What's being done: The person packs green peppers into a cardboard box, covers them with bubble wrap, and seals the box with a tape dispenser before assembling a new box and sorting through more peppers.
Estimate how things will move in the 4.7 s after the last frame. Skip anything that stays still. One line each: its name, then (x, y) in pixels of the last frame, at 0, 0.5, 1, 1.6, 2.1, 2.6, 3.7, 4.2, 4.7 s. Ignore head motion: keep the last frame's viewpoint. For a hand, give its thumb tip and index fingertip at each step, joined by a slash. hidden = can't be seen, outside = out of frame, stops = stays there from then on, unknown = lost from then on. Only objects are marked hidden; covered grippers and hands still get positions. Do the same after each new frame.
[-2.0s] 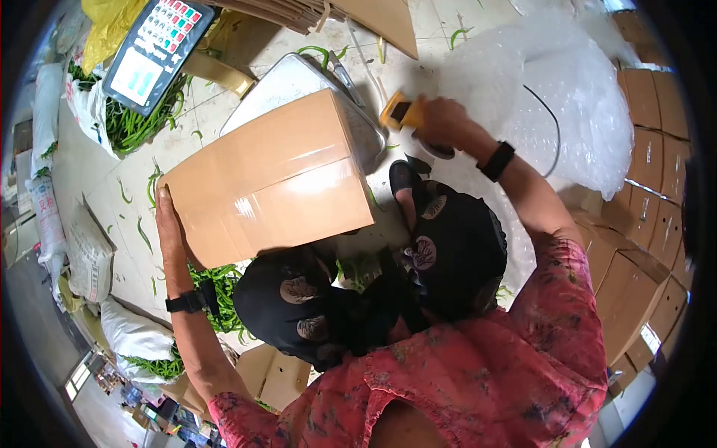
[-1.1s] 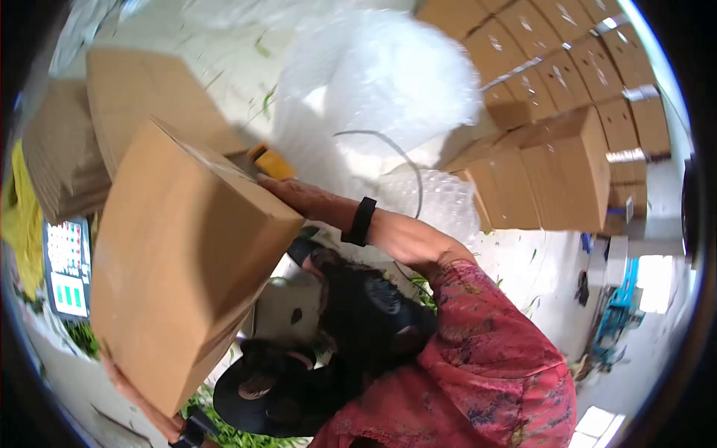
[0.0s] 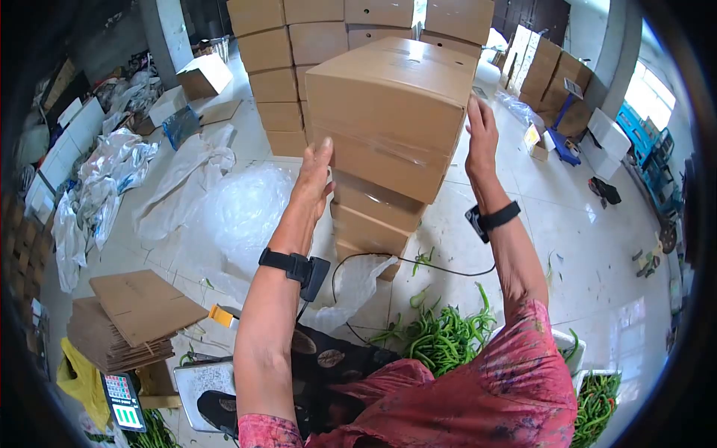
sealed cardboard box: (390, 114) (394, 110) (394, 111) (381, 131) stops
folding cardboard box: (146, 305) (146, 305) (146, 305) (146, 305) (147, 305) (156, 296) (151, 295) (151, 373) (204, 388)
left hand: (330, 138)/(322, 145) (355, 127)/(322, 117) (327, 183)/(308, 178) (157, 357)/(150, 354) (143, 340)/(134, 339) (152, 328)/(146, 328) (117, 310)/(129, 311) (121, 435)/(114, 422) outside
right hand: (472, 104)/(469, 98) (465, 108)/(443, 104) (452, 136)/(440, 131) (229, 336)/(229, 332) (188, 350)/(193, 350) (165, 325)/(158, 318) (146, 349)/(141, 340) (120, 377)/(90, 370) (177, 446)/(171, 435)

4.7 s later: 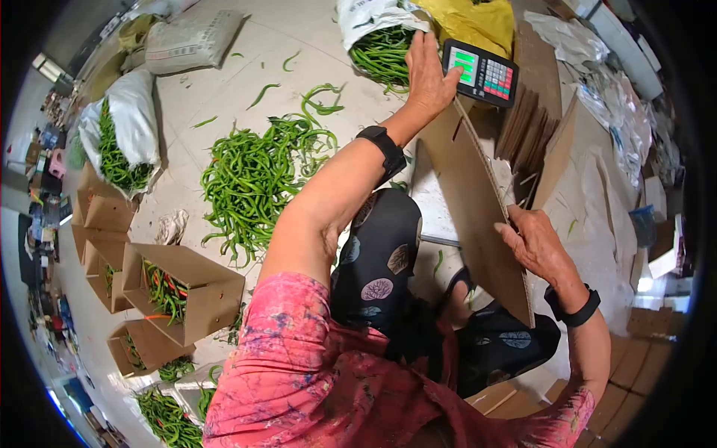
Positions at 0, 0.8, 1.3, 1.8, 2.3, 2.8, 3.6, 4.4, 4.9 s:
yellow tape dispenser: (515, 250) (515, 250) (515, 250) (515, 250) (515, 250) (515, 250) (515, 250) (515, 250) (527, 258)
folding cardboard box: (476, 207) (483, 191) (471, 181) (468, 178) (479, 174) (478, 180) (480, 190) (484, 204) (487, 208)
bubble wrap bundle: (605, 286) (605, 286) (605, 286) (605, 286) (605, 286) (605, 286) (605, 286) (577, 309) (601, 291)
left hand: (460, 71)/(431, 38) (451, 75)/(454, 58) (450, 162)/(459, 123) (441, 109)/(448, 121) (434, 117)/(415, 95) (440, 126)/(420, 95) (463, 114)/(462, 104) (475, 119)/(469, 110) (476, 123)/(469, 115)
right hand: (500, 225)/(514, 224) (544, 187)/(539, 197) (552, 183)/(567, 165) (514, 217)/(516, 197) (515, 207)/(519, 194) (540, 199)/(551, 185) (565, 210)/(558, 197) (527, 293)/(531, 296) (529, 261)/(528, 261)

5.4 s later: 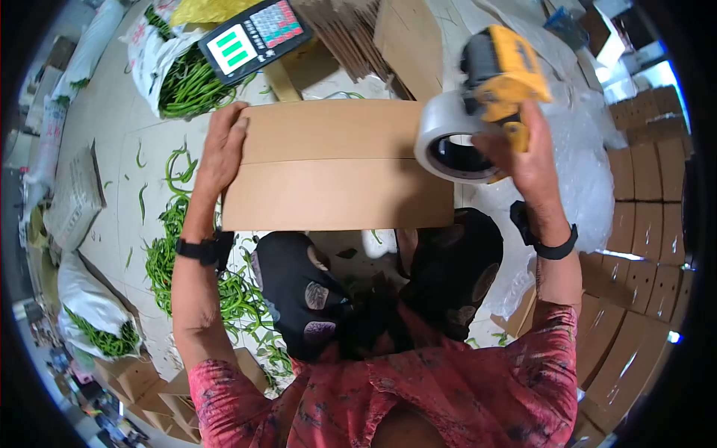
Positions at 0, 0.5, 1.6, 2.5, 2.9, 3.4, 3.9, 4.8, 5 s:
yellow tape dispenser: (487, 103) (341, 130) (297, 143) (306, 142) (303, 139) (435, 130) (470, 150) (447, 170) (476, 147)
folding cardboard box: (336, 165) (287, 180) (270, 175) (282, 169) (279, 167) (331, 158) (348, 160) (347, 166) (348, 166)
left hand: (242, 122)/(242, 107) (204, 128)/(221, 119) (164, 158)/(167, 171) (214, 132)/(225, 125) (207, 120)/(218, 113) (278, 98)/(267, 79) (296, 104)/(285, 90) (302, 106)/(290, 89) (306, 104)/(293, 87)
right hand: (473, 141)/(486, 95) (332, 169)/(341, 116) (305, 166)/(307, 124) (299, 161)/(295, 124) (301, 156)/(296, 121) (452, 149)/(459, 122) (491, 169)/(496, 141) (469, 179)/(468, 163) (454, 161)/(452, 158)

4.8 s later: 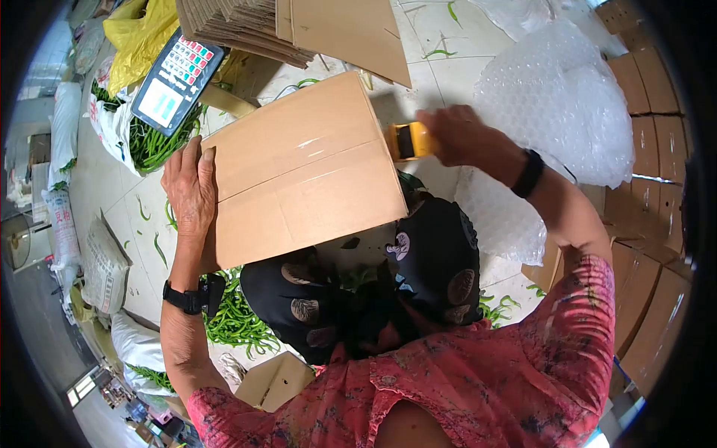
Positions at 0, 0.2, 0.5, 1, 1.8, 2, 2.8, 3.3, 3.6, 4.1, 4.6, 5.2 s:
yellow tape dispenser: (412, 140) (434, 106) (403, 143) (438, 135) (438, 135) (438, 135) hidden hidden hidden hidden hidden hidden
folding cardboard box: (300, 174) (301, 172) (295, 177) (289, 181) (241, 186) (201, 214) (243, 168) (254, 161) stops
left hand: (209, 153)/(197, 138) (212, 148)/(199, 134) (210, 154)/(201, 138) (213, 146)/(205, 135) (136, 240)/(150, 236) (122, 290)/(129, 278) (348, 346)/(347, 343) (323, 345)/(320, 343) (304, 316)/(301, 317) (298, 326)/(302, 330) (264, 343)/(263, 342) (258, 282)/(255, 280)
right hand: (438, 147)/(429, 129) (404, 136)/(400, 134) (409, 150)/(408, 139) (407, 88)/(403, 81) (315, 123)/(295, 140) (233, 78)/(224, 86) (256, 320)/(242, 312) (284, 309)/(277, 301) (303, 285)/(296, 280) (325, 270)/(322, 265) (325, 263)/(323, 258) (300, 280)/(298, 275)

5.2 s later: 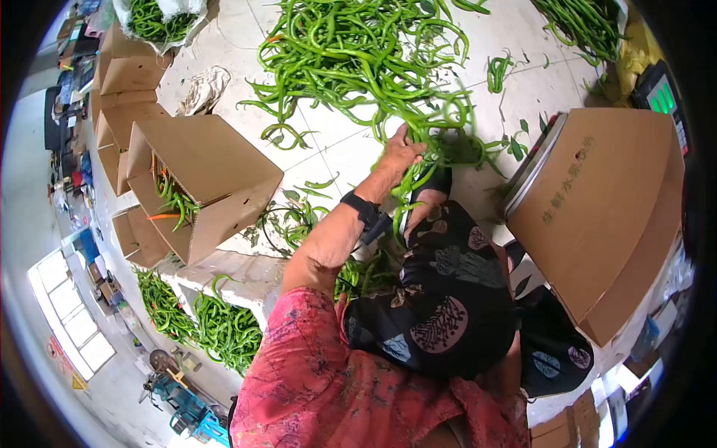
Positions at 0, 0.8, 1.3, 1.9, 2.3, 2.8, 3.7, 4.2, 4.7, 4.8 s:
bunch of green peppers: hidden (415, 126) (458, 126) (478, 99) (593, 167) (612, 283) (571, 394) (578, 379) (576, 346) (574, 340)
left hand: (424, 145)/(409, 127) (415, 140)/(433, 120) (448, 134)/(449, 117) (481, 84)/(484, 78) (620, 158)/(612, 112) unknown
right hand: (480, 248)/(481, 238) (481, 247)/(484, 238) (473, 244)/(477, 233) (485, 235)/(488, 224) (601, 279)/(611, 250) (672, 304)/(676, 285) (617, 375)/(616, 378) unknown

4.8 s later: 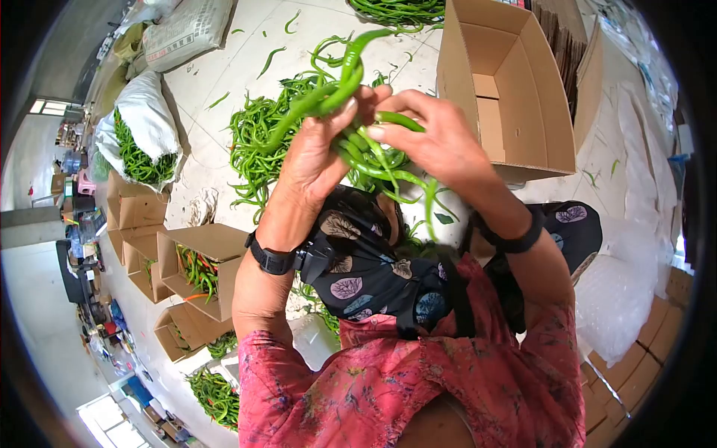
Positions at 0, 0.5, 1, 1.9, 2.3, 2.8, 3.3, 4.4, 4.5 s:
bunch of green peppers: (350, 123) (336, 116) (306, 123) (311, 119) (333, 123) (311, 86) (454, 120) (588, 94) (597, 90)
left hand: (350, 102)/(367, 87) (310, 88)/(322, 78) (256, 90)/(270, 77) (261, 91)/(279, 77) (314, 84)/(331, 84) (312, 84)/(318, 71) (422, 158)/(434, 129) (452, 149)/(453, 138) (449, 149)/(452, 139)
right hand: (378, 134)/(379, 123) (432, 132)/(446, 135) (454, 243)/(457, 225) (416, 177)/(406, 188) (378, 176)/(390, 129) (423, 191)/(421, 198) (430, 133)/(420, 119) (562, 70)/(567, 72) (576, 64)/(583, 64)

